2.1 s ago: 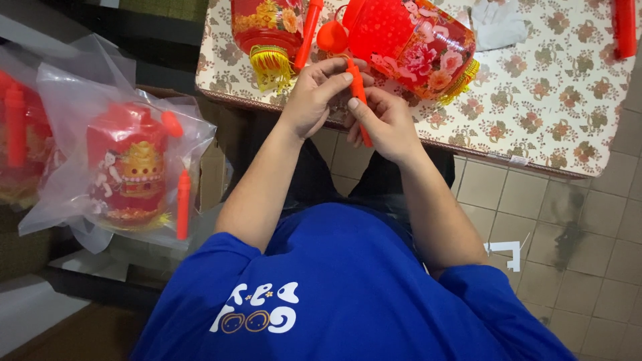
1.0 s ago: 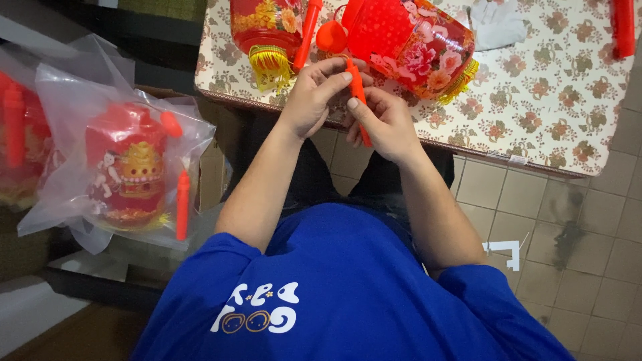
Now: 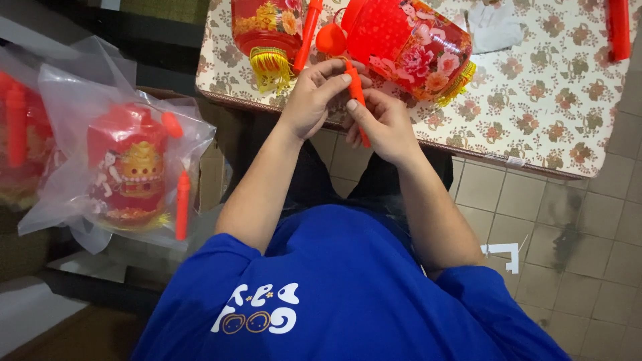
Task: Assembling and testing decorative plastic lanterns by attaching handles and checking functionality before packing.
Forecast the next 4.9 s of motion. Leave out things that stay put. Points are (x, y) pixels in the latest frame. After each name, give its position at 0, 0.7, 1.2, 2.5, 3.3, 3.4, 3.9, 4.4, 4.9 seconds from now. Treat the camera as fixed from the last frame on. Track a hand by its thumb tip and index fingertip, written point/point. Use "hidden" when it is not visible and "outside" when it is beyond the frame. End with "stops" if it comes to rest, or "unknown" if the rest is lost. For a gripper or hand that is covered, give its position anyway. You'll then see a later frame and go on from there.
left hand: (351, 76)/(361, 70) (351, 76)/(361, 71) (350, 76)/(362, 69) (348, 73)/(356, 58) stops
right hand: (349, 103)/(344, 105) (349, 104)/(345, 107) (349, 104)/(345, 107) (361, 95)/(360, 96) (362, 94)/(357, 93) (362, 94)/(358, 93) (362, 94)/(356, 94) (361, 95)/(356, 94) (363, 94)/(352, 91)

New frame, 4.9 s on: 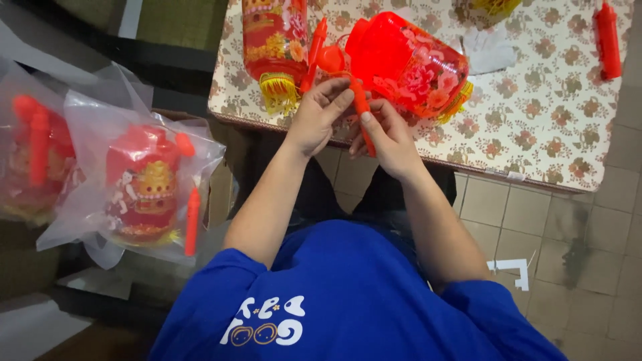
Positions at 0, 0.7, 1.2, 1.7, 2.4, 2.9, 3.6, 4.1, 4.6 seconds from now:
right hand: (366, 114)/(355, 111) (365, 115)/(354, 111) (364, 116)/(354, 111) (363, 116)/(354, 112) (364, 115)/(355, 110) (362, 118)/(353, 112) (354, 126)/(351, 117) (358, 117)/(349, 122) (357, 113)/(344, 114)

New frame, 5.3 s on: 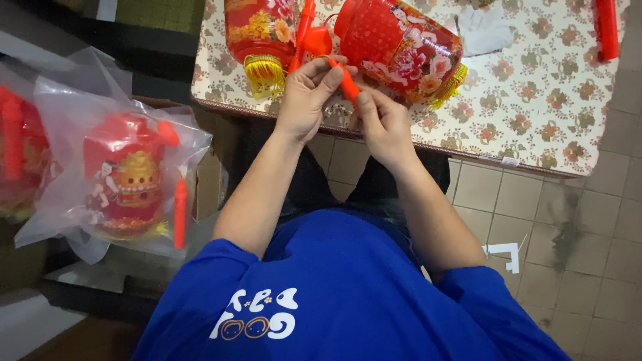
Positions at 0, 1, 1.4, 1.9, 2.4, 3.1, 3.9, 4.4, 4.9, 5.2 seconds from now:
red plastic handle tube: (352, 92) (358, 98) (358, 102) (358, 103) (357, 94) (357, 113) (359, 106) stops
red pointed handle cap: (336, 65) (345, 73) (346, 74) (347, 76) (348, 76) (346, 75) (349, 78) (350, 80) (349, 78) (350, 83)
left hand: (341, 73)/(345, 63) (356, 75)/(359, 66) (358, 79)/(361, 69) (358, 79)/(362, 69) (358, 82)/(362, 71) (358, 79)/(361, 70) (362, 83)/(360, 76) (363, 84)/(358, 76) (361, 80)/(356, 74) (351, 71)/(349, 75)
right hand: (361, 95)/(347, 89) (351, 101)/(353, 97) (347, 105)/(352, 102) (350, 104)/(358, 100) (353, 99)/(346, 107) (360, 97)/(346, 112) (349, 106)/(357, 102) (345, 110)/(356, 103) (351, 107)/(362, 102) (352, 104)/(357, 103)

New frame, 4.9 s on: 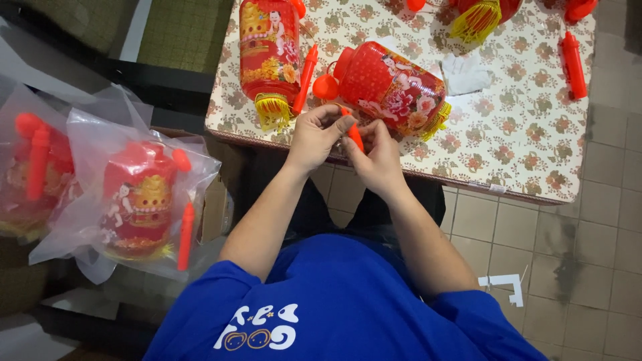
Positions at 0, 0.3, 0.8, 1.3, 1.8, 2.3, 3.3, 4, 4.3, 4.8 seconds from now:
red plastic handle tube: (356, 138) (357, 137) (350, 135) (347, 105) (339, 91) (341, 116) (369, 128) (360, 129) (336, 118) (328, 118)
blue and white AA battery: hidden hidden hidden hidden (367, 118) (390, 118) stops
blue and white AA battery: hidden hidden hidden hidden hidden (365, 114) (380, 131) (378, 131) stops
left hand: (356, 115)/(352, 110) (348, 107)/(346, 111) (339, 114)/(340, 112) (346, 111)/(349, 94) (332, 93)/(337, 76) (356, 120)/(351, 109) (378, 136)/(379, 126) (377, 140)/(376, 116) (352, 123)/(359, 106) (335, 116)/(351, 104)
right hand: (349, 138)/(358, 134) (349, 135)/(354, 135) (357, 127)/(357, 120) (365, 119)/(355, 111) (371, 117)/(365, 113) (373, 112)/(376, 110) (389, 130)/(383, 123) (384, 133)/(383, 121) (384, 134)/(390, 107) (393, 142)/(389, 135)

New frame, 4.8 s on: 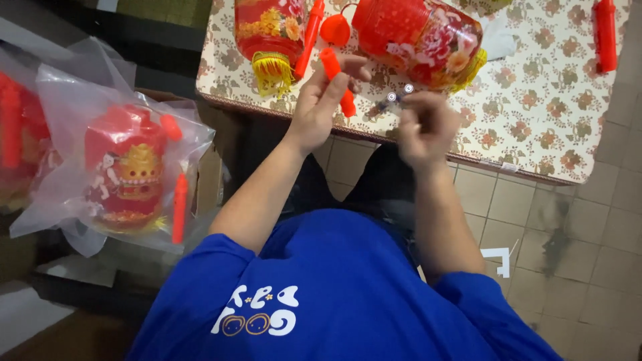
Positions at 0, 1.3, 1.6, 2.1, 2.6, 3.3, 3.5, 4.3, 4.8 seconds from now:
red plastic handle tube: (338, 81) (356, 108) (343, 121) (346, 83) (349, 90) (344, 82) (347, 90) (344, 82) (346, 90)
left hand: (346, 78)/(365, 65) (341, 62)/(349, 54) (339, 60)/(342, 52) stops
right hand: (407, 112)/(404, 103) (359, 119)/(368, 104) (346, 123)/(337, 107) (345, 89)/(340, 81) (338, 92)/(351, 92) (344, 86)/(335, 105) (336, 93)/(349, 98) (344, 89)/(337, 110) (334, 94)/(348, 98)

